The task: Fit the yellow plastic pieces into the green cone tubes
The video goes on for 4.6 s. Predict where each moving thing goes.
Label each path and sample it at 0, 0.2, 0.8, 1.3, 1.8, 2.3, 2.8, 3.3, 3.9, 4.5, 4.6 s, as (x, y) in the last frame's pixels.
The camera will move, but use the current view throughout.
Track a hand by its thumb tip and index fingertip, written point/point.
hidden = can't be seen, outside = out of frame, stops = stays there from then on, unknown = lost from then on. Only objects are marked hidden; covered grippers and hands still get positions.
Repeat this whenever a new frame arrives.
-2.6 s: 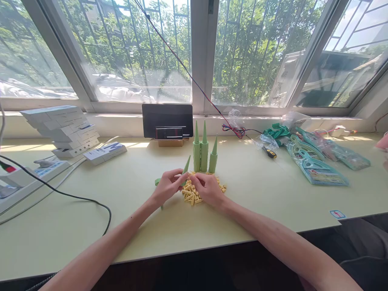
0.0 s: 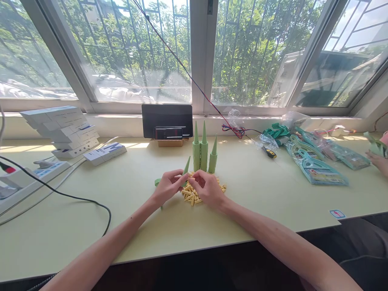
left hand: (190, 176)/(186, 184) (191, 177)/(187, 183) (190, 175)/(186, 184) (190, 175)/(187, 184) (191, 176)/(187, 184) (192, 182)/(192, 180) (193, 182)/(192, 181) (192, 181)/(190, 182) (193, 183)/(189, 183) stops
right hand: (189, 180)/(193, 184) (190, 179)/(193, 185) (191, 177)/(198, 188) (192, 177)/(200, 188) (193, 175)/(198, 189) (194, 175)/(199, 188) (194, 174)/(199, 186) (194, 174)/(195, 183) (195, 174)/(199, 184) stops

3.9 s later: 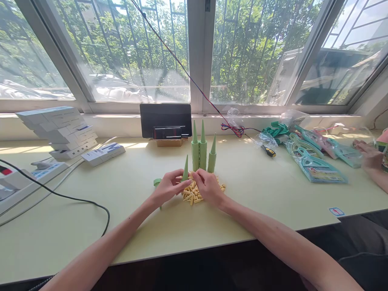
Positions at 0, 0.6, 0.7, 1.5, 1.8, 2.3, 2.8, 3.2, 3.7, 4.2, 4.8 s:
left hand: (192, 183)/(189, 183) (193, 185)/(188, 183) (193, 185)/(189, 182) (193, 183)/(189, 183) (191, 180)/(188, 183) (192, 185)/(191, 181) (192, 182)/(190, 181) (191, 178)/(190, 180) (192, 182)/(190, 180) (193, 185)/(192, 178) (193, 185)/(195, 175)

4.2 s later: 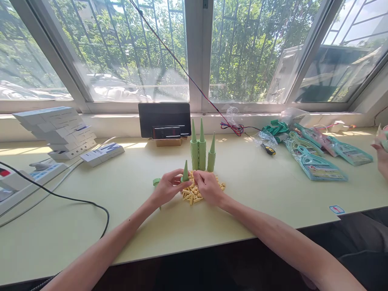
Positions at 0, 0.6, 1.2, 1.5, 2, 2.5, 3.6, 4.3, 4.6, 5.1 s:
green cone tube: (186, 173) (186, 172) (188, 170) (193, 174) (194, 179) (193, 182) (168, 173) (166, 175) (164, 180) (159, 189)
left hand: (192, 185)/(191, 178) (192, 184)/(194, 174) (191, 179)/(190, 169) (192, 183)/(197, 175) (192, 182)/(198, 174) (193, 185)/(196, 183) (175, 172)/(171, 172) (170, 179)/(171, 178) (164, 184)/(169, 180) (165, 181)/(168, 182)
right hand: (194, 172)/(200, 184) (194, 170)/(199, 184) (202, 164)/(201, 172) (198, 166)/(195, 169) (198, 167)/(201, 176) (194, 173)/(196, 180) (196, 171)/(196, 178) (196, 171)/(195, 179) stops

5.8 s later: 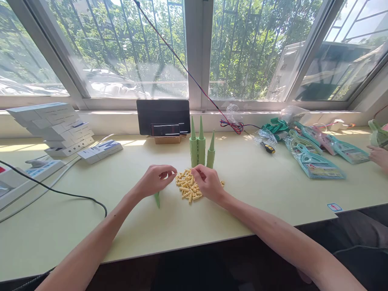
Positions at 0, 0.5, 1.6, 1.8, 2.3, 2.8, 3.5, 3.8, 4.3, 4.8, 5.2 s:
green cone tube: (212, 149) (212, 149) (212, 149) (212, 149) (211, 148) (212, 148) (218, 140) (214, 143) (213, 139) (211, 144) (211, 147)
left hand: (176, 175)/(176, 177) (185, 182)/(185, 187) (186, 182)/(184, 187) (184, 177)/(183, 181) (183, 175)/(183, 178) (183, 176)/(183, 179) (184, 174)/(185, 174) stops
right hand: (192, 171)/(194, 178) (192, 171)/(193, 179) (205, 160)/(205, 160) (215, 152)/(219, 147) (209, 152)/(214, 143) (209, 152)/(211, 146) (214, 148)/(213, 141) (212, 149)/(211, 144) (211, 145)/(210, 138) (209, 149)/(210, 146) (209, 151)/(210, 148)

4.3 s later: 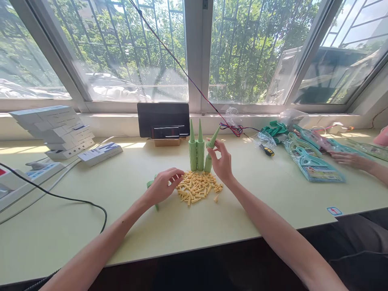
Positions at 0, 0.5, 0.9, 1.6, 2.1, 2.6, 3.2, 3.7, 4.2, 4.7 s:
green cone tube: (212, 142) (210, 147) (210, 150) stops
green cone tube: (200, 137) (200, 137) (200, 137) (200, 137) (200, 136) (201, 117) (188, 176) (184, 175) (181, 171) (179, 170)
left hand: (183, 177)/(185, 178) (183, 177)/(185, 178) (183, 178)/(186, 179) (183, 179)/(186, 180) (182, 178)/(185, 179) (182, 178)/(185, 178) (182, 175)/(181, 176) (186, 185)/(188, 185) (186, 179)/(187, 178) (186, 177)/(186, 176)
right hand: (210, 148)/(209, 141) (208, 152)/(209, 149) (209, 153)/(209, 151) (210, 133)/(215, 126) (197, 128)/(201, 132) (205, 104)/(203, 108) (188, 169)/(187, 172) (187, 170)/(188, 174) (191, 167)/(188, 171) (184, 175)/(183, 177)

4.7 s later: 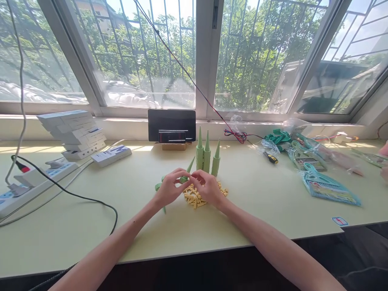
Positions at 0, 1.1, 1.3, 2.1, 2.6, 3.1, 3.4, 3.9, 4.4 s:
left hand: (193, 181)/(193, 180) (190, 176)/(189, 165) (190, 174)/(188, 165) (191, 178)/(191, 170) (192, 178)/(190, 169) (193, 181)/(190, 171) stops
right hand: (191, 178)/(190, 180) (199, 170)/(199, 176) (200, 169)/(201, 174) (196, 173)/(196, 177) (195, 175)/(190, 173) (194, 177)/(193, 175) (195, 177)/(194, 176) (195, 176)/(196, 178) (196, 174)/(196, 182)

